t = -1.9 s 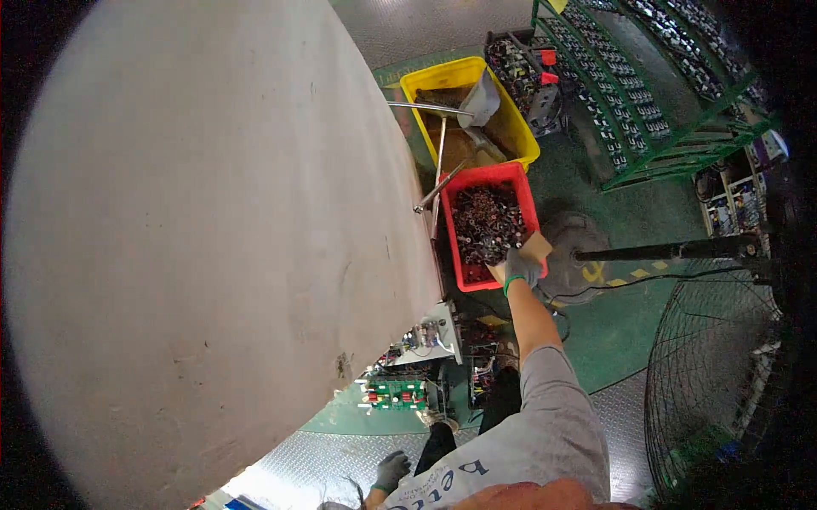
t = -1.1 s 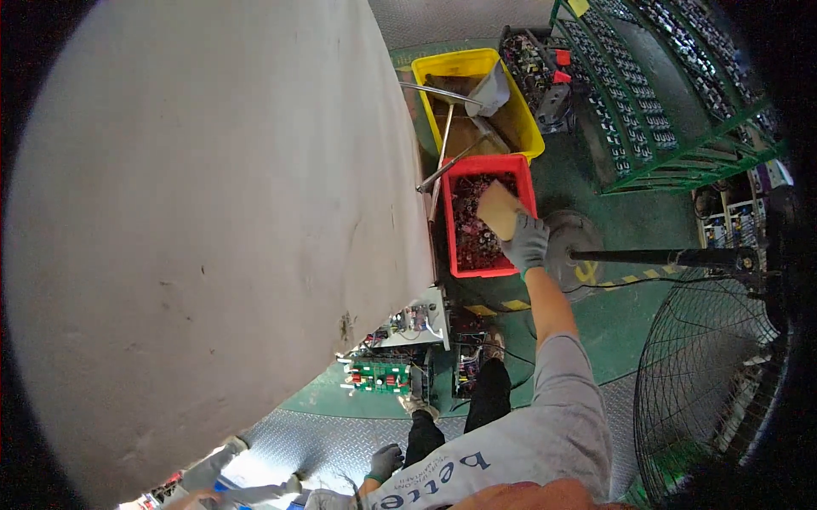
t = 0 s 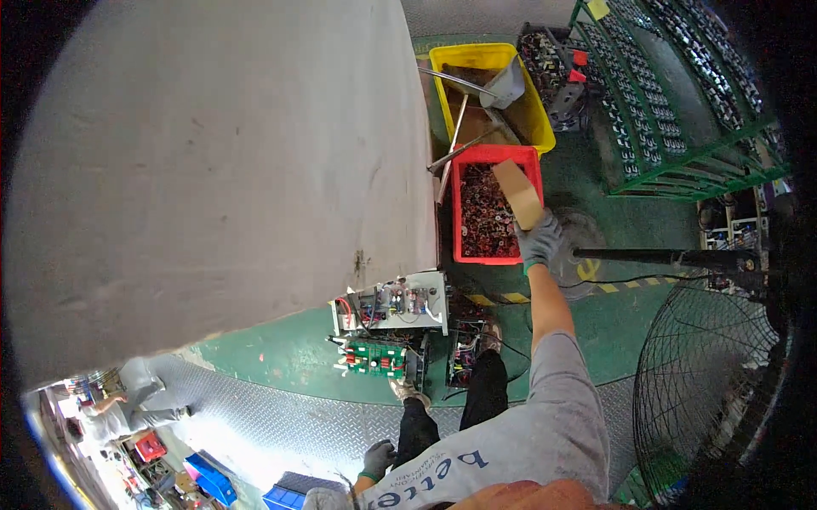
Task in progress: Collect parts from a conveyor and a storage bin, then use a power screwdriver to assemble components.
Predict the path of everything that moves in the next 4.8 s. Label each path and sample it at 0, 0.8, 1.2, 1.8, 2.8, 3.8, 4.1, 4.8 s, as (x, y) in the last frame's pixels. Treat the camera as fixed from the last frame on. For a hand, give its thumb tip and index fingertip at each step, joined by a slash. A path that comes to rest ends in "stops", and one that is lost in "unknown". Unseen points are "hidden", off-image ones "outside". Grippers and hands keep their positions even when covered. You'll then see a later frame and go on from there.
shallow brown cardboard box: (518, 195) (515, 203) (507, 213) (512, 198) (531, 236) (376, 448) (402, 473) outside
left hand: (392, 450)/(391, 446) (396, 448)/(396, 443) (394, 450)/(396, 448) (399, 446)/(400, 442) (392, 454)/(393, 448) (337, 466)/(334, 453) (377, 498)/(383, 490) outside/(389, 509)
right hand: (516, 223)/(546, 210) (522, 240)/(545, 219) (503, 247)/(522, 225) (519, 242)/(541, 223) (536, 263)/(553, 267) (425, 436)/(422, 428) (496, 445)/(497, 434) (342, 429)/(347, 428)

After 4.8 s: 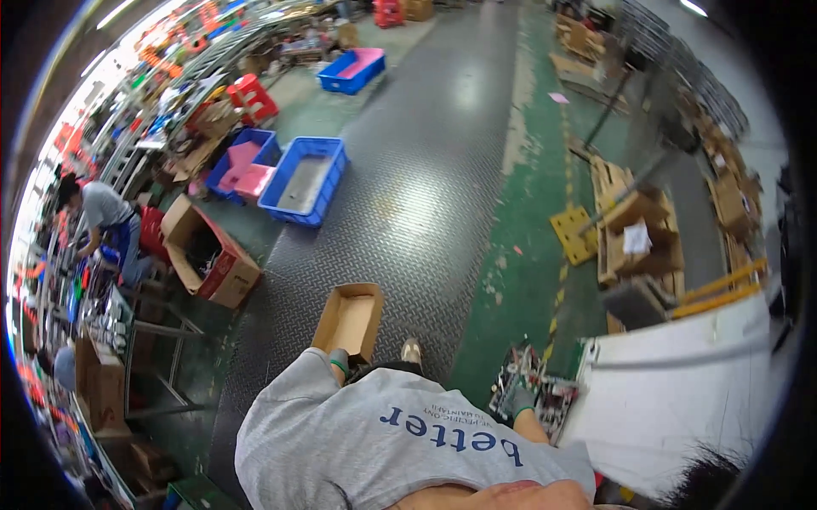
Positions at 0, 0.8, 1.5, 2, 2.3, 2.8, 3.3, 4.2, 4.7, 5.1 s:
shallow brown cardboard box: (349, 323) (398, 115) (357, 43) (331, 20) (292, 28) (265, 26) (244, 29) (197, 42) (172, 55) (160, 70)
left hand: (351, 350)/(355, 350) (378, 174)/(375, 176) (345, 73)/(345, 77) (326, 45)/(326, 52) (292, 58)/(296, 63) (268, 47)/(272, 51) (252, 47)/(254, 50) (202, 56)/(203, 60) (173, 68)/(175, 71) (162, 79)/(162, 82)
right hand: (514, 383)/(510, 386) (515, 229)/(510, 237) (393, 59)/(393, 65) (357, 31)/(354, 37) (306, 36)/(306, 41) (307, 31)/(306, 39) (268, 35)/(269, 39) (239, 42)/(239, 44) (212, 54)/(212, 56) (220, 55)/(221, 57)

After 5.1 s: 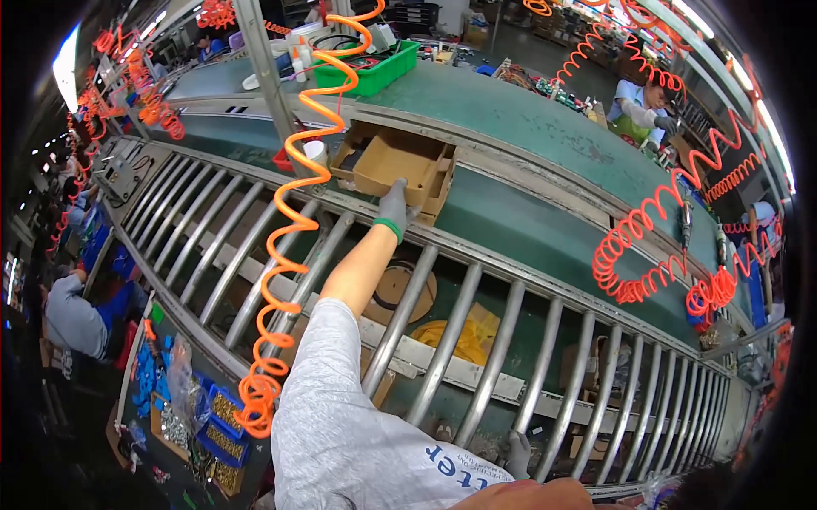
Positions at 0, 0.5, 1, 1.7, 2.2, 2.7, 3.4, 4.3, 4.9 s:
shallow brown cardboard box: (400, 166) (359, 145) (362, 149) (392, 179) stops
left hand: (404, 179)/(405, 183) (363, 148)/(369, 159) (353, 165)/(360, 173) (436, 362)/(440, 364) outside outside outside outside outside
right hand: (512, 434)/(509, 431) (494, 443)/(489, 444) (486, 442)/(483, 441) (494, 492)/(492, 489) outside outside outside outside/(580, 509) outside

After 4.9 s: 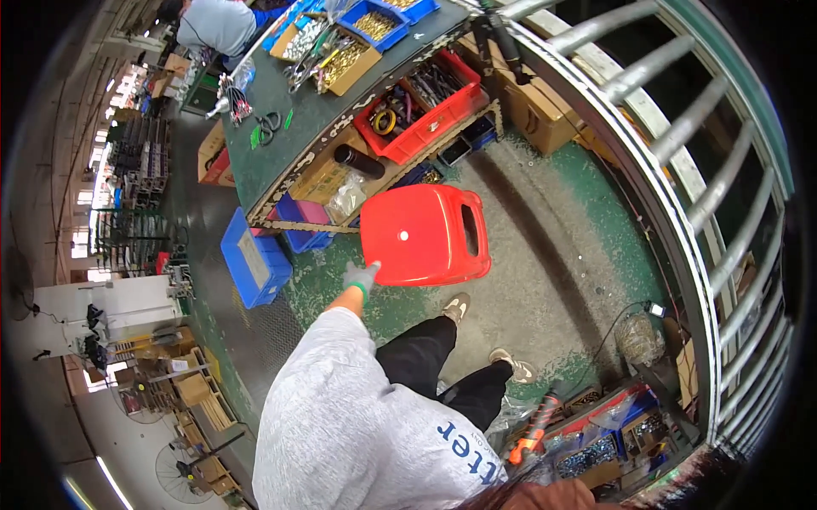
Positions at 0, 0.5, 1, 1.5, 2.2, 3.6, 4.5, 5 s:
red plastic stool: (419, 235) (445, 234) (499, 214) (499, 214) (499, 214) (499, 214) hidden hidden
orange and black power screwdriver: (536, 427) (520, 387) (534, 387) (533, 381) (537, 439) hidden outside outside
small empty blue bin: hidden (380, 204) (380, 204) (387, 204) (383, 266) (670, 345) outside outside
left hand: (378, 262)/(352, 262) (419, 270)/(411, 264) (420, 244)/(410, 237) (395, 216)/(388, 211) (390, 305)/(384, 289) (632, 353)/(646, 342) outside outside
right hand: (530, 449)/(519, 445) (520, 413)/(518, 411) (534, 410)/(535, 409) (517, 397)/(520, 395) (526, 460)/(540, 452) unknown

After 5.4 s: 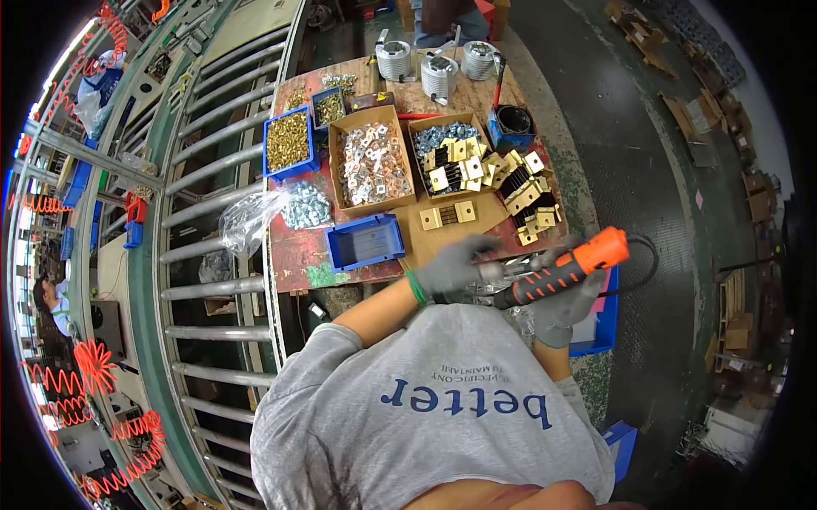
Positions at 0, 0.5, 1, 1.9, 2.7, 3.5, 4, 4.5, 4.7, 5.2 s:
orange and black power screwdriver: (566, 270) (632, 277) (647, 258) (395, 197) (393, 186) (400, 185) (404, 184) (387, 186) (385, 185) (395, 182)
brass shunt with black fins: (448, 215) (453, 212) (448, 255) (352, 262) (355, 260) (349, 257) (345, 252) (348, 252) (346, 248) (330, 249)
left hand: (500, 272)/(496, 245) (453, 228)/(444, 207) (447, 255)/(450, 246) (356, 257)/(366, 245) (356, 252)/(361, 250) (348, 248)/(358, 242) (336, 240)/(357, 239) (340, 237)/(358, 237) (338, 237)/(352, 235) (342, 244)/(339, 236)
right hand: (601, 283)/(580, 235) (668, 314)/(672, 235) (704, 322)/(708, 216) (436, 197)/(411, 139) (427, 178)/(402, 135) (437, 176)/(404, 136) (451, 163)/(407, 137) (427, 181)/(385, 143) (424, 181)/(384, 141) (425, 179)/(403, 139)

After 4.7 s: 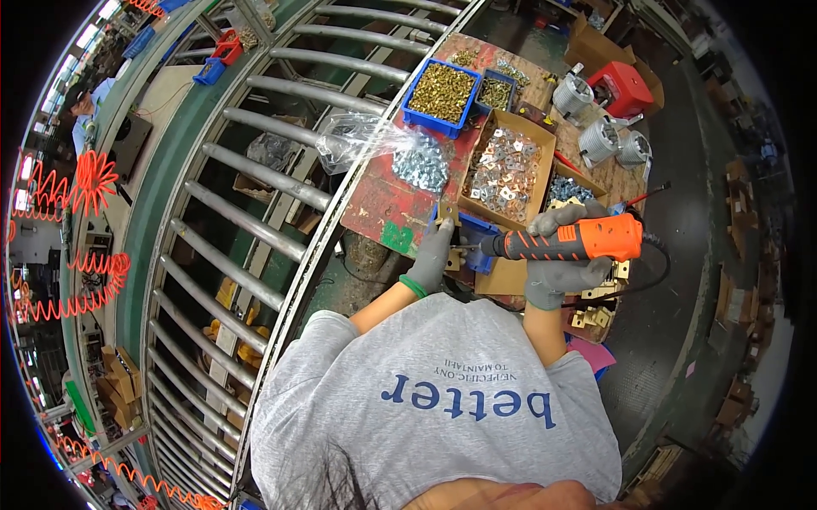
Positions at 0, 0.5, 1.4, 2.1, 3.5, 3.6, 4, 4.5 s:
orange and black power screwdriver: (569, 241) (566, 236) (638, 331) (664, 384) (616, 286) (606, 277) (588, 266) (581, 246)
brass shunt with black fins: (451, 237) (439, 229) (400, 205) stops
brass shunt with black fins: hidden hidden (584, 225) (605, 234) (495, 290) (485, 287) (468, 280) (453, 258)
left hand: (447, 219)/(456, 225) (449, 230)/(448, 219) (405, 202)/(399, 192) (564, 225)/(582, 202) (490, 277)/(492, 263) (484, 277)/(489, 262) (476, 273)/(481, 255) (463, 254)/(460, 242)
right hand: (607, 270)/(591, 203) (598, 260)/(592, 205) (656, 375)/(680, 316) (664, 427)/(698, 382) (650, 315)/(652, 253) (646, 306)/(640, 240) (629, 297)/(620, 226) (623, 276)/(610, 208)

